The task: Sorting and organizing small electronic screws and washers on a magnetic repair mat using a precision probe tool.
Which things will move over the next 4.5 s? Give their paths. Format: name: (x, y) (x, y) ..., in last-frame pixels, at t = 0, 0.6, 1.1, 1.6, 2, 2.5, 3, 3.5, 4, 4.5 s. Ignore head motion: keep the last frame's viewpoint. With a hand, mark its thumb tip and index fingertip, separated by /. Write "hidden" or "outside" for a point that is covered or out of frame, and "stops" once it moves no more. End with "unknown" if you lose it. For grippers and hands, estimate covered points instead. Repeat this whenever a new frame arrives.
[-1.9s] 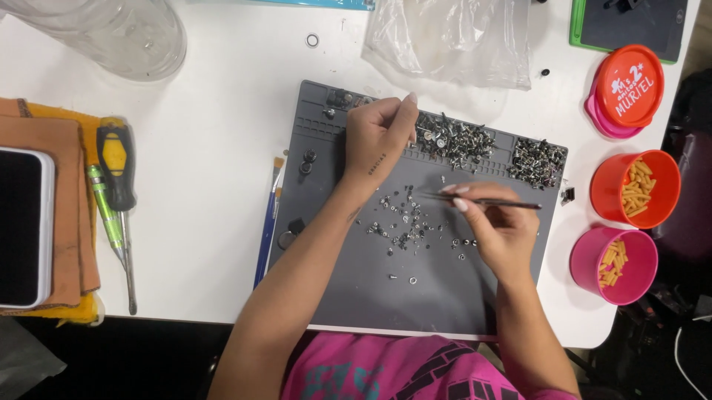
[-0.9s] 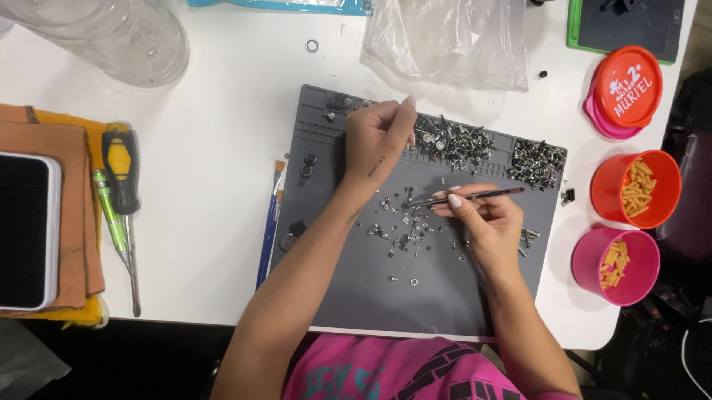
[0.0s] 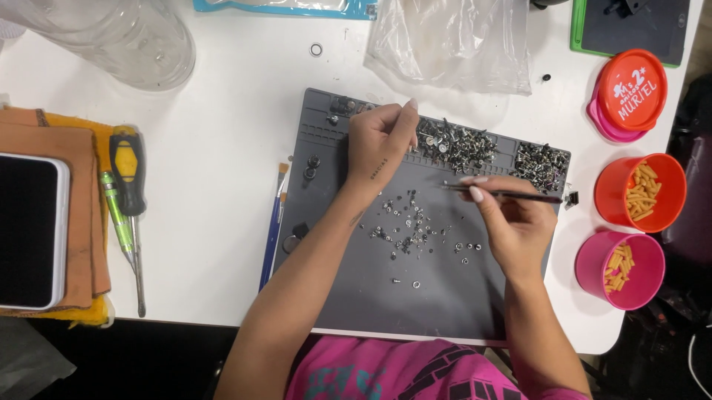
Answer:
dark metal tweezers: (503, 193) (470, 215) (479, 210) (478, 203) (484, 192) (530, 167) (489, 170) (502, 180) (485, 175) (488, 177)
right hand: (466, 186)/(475, 183) (453, 218)/(453, 212) (461, 212)/(461, 207) (466, 204)/(465, 200) (478, 191)/(475, 187) (516, 160)/(516, 159) (476, 167)/(479, 164) (486, 178)/(487, 172) (468, 172)/(471, 168) (469, 171)/(473, 166)

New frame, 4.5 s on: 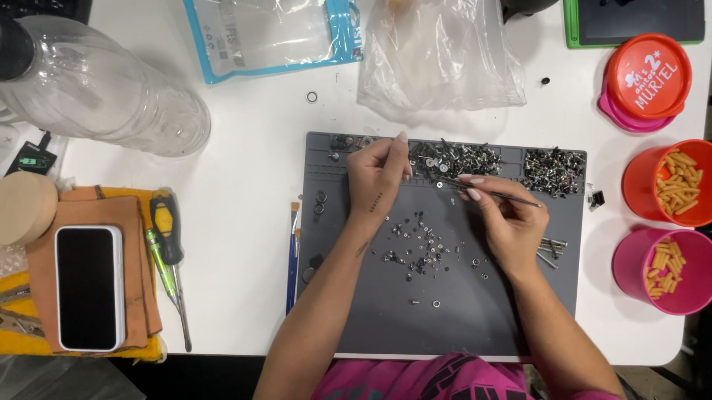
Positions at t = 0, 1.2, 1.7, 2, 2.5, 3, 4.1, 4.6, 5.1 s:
dark metal tweezers: (489, 193) (491, 186) (632, 188) (630, 188) (489, 231) (475, 236) (537, 204) (570, 245) (547, 336)
left hand: (406, 135)/(412, 174) (406, 134)/(411, 174) (404, 139)/(409, 178) (404, 139)/(408, 179) (402, 137)/(408, 179) (399, 133)/(402, 175) (422, 149)/(417, 188) (429, 172)/(409, 200) (460, 309)/(436, 257)
right hand: (470, 189)/(473, 184) (477, 182)/(479, 179) (616, 172)/(613, 174) (616, 172)/(614, 175) (465, 233)/(469, 227) (449, 232)/(456, 227) (538, 194)/(530, 189) (583, 239)/(563, 228) (547, 334)/(542, 332)

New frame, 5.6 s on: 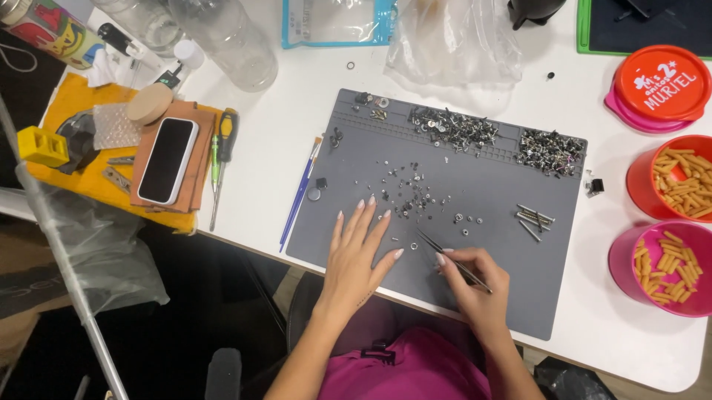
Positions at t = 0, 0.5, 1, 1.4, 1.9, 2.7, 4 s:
dark metal tweezers: (454, 262) (442, 254) (435, 244) (465, 247) (576, 200) (433, 229) (447, 217)
left hand: (398, 250)/(390, 215) (360, 242)/(366, 240) (340, 290)/(327, 279) (356, 283)/(332, 257) (355, 349)/(310, 308) (360, 193)/(344, 213) (332, 177)/(334, 211)
right hand: (442, 261)/(447, 259) (430, 254)/(432, 248) (422, 242)/(428, 242) (447, 231)/(454, 232) (565, 179)/(568, 182) (416, 223)/(419, 217) (428, 210)/(434, 207)

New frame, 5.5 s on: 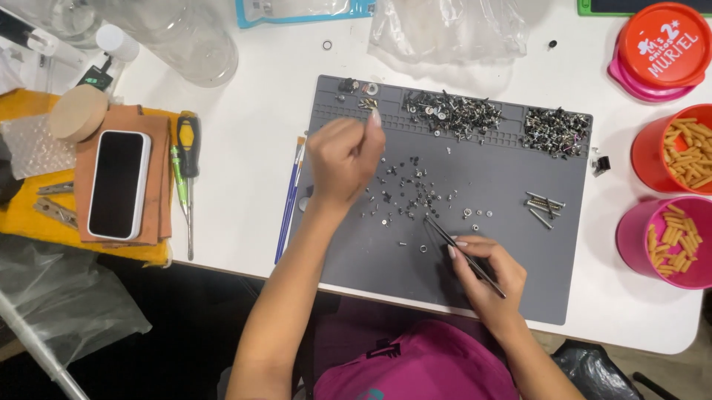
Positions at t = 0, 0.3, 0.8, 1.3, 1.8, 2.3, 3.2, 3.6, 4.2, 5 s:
dark metal tweezers: (465, 257) (461, 256) (504, 252) (569, 172) (466, 241) (468, 236) (520, 181) (548, 179) (479, 216) (474, 217)
left hand: (376, 116)/(374, 157) (381, 86)/(373, 130) (365, 85)/(363, 128) (367, 83)/(363, 126) (368, 85)/(363, 125) (369, 83)/(365, 123) stops
right hand: (450, 247)/(457, 248) (448, 250)/(454, 249) (492, 239)/(499, 245) (560, 155)/(567, 161) (457, 240)/(466, 236) (458, 235)/(464, 235) (512, 173)/(522, 179) (539, 163)/(548, 172) (466, 218)/(475, 214) (459, 219)/(464, 217)

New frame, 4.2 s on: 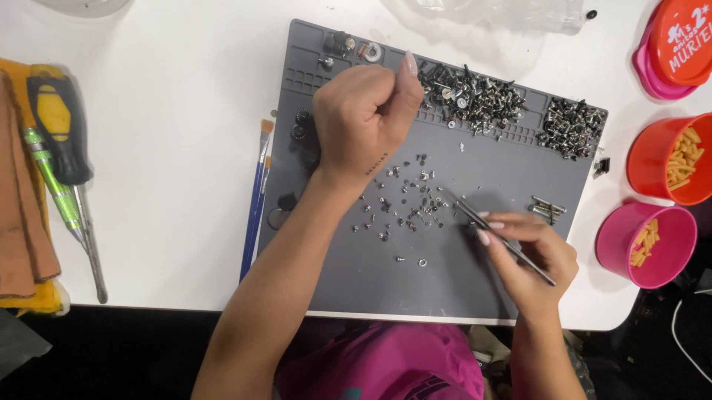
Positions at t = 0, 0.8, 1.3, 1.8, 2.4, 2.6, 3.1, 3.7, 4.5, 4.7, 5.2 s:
dark metal tweezers: (500, 236) (496, 238) (601, 187) (472, 257) (589, 211) (594, 198) (484, 266) (530, 186) (476, 257) (475, 261) (536, 171)
right hand: (482, 236)/(495, 234) (475, 237)/(483, 237) (588, 165)/(600, 174) (457, 252)/(467, 252) (582, 186)/(591, 201) (584, 172)/(595, 184) (467, 265)/(477, 264) (515, 170)/(527, 178) (459, 253)/(469, 255) (453, 254)/(466, 258) (518, 154)/(534, 163)

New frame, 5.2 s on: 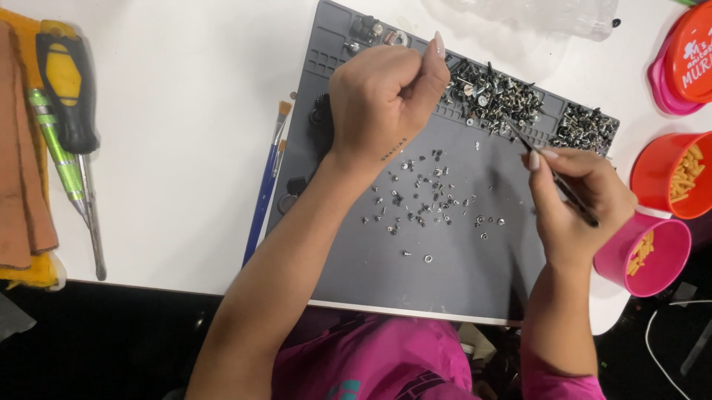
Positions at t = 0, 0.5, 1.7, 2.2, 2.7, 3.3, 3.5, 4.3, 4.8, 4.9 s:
dark metal tweezers: (552, 173) (503, 238) (521, 228) (487, 232) (486, 232) (480, 231) (508, 217) (471, 229) (570, 208) (596, 195)
right hand: (536, 155)/(551, 165) (483, 234)/(493, 233) (498, 215)/(513, 216) (469, 224)/(480, 227) (473, 223)/(480, 227) (466, 223)/(474, 228) (494, 203)/(507, 209) (452, 226)/(461, 226) (557, 186)/(569, 197) (591, 172)/(597, 184)

